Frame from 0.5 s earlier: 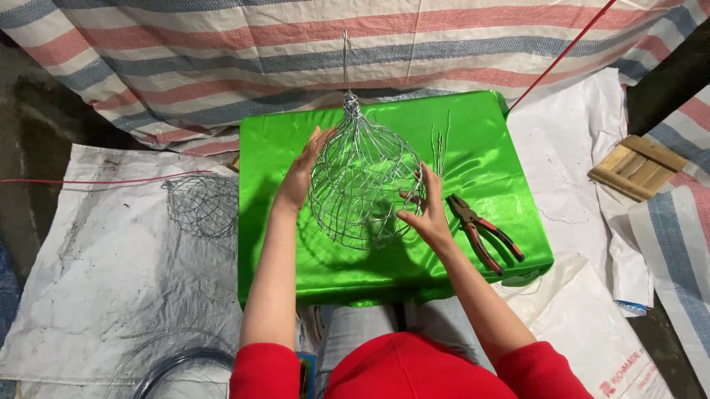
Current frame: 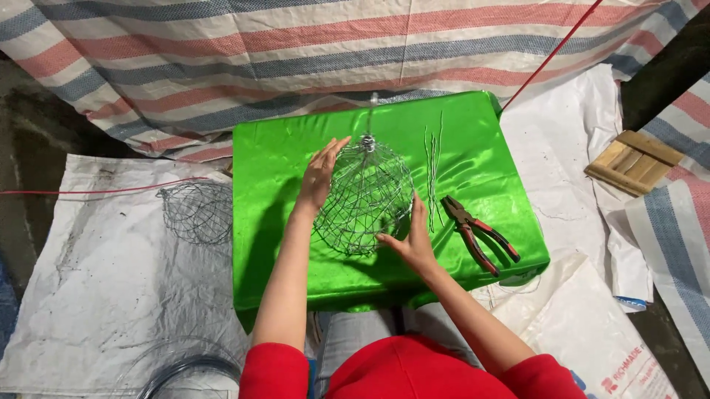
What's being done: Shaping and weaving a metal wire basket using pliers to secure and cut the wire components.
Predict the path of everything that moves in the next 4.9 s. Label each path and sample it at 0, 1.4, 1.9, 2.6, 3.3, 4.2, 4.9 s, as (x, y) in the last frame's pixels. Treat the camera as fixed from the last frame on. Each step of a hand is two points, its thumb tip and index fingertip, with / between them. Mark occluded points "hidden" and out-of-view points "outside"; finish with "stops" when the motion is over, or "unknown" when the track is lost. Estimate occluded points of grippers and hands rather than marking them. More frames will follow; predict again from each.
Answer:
pliers with red and black handles: (473, 229) (473, 229) (488, 227) (435, 220) (426, 220) (422, 217) (425, 208)
left hand: (332, 149)/(352, 136) (368, 147)/(372, 145) (340, 141)/(357, 144) (373, 147)/(383, 151) (381, 157)/(383, 156) (380, 159)/(383, 159) (381, 163)/(385, 160)
right hand: (374, 236)/(414, 188) (426, 212)/(432, 195) (484, 246)/(495, 232) (442, 249)/(429, 225) (432, 226)/(434, 208) (429, 225)/(423, 200) (427, 208)/(423, 195)

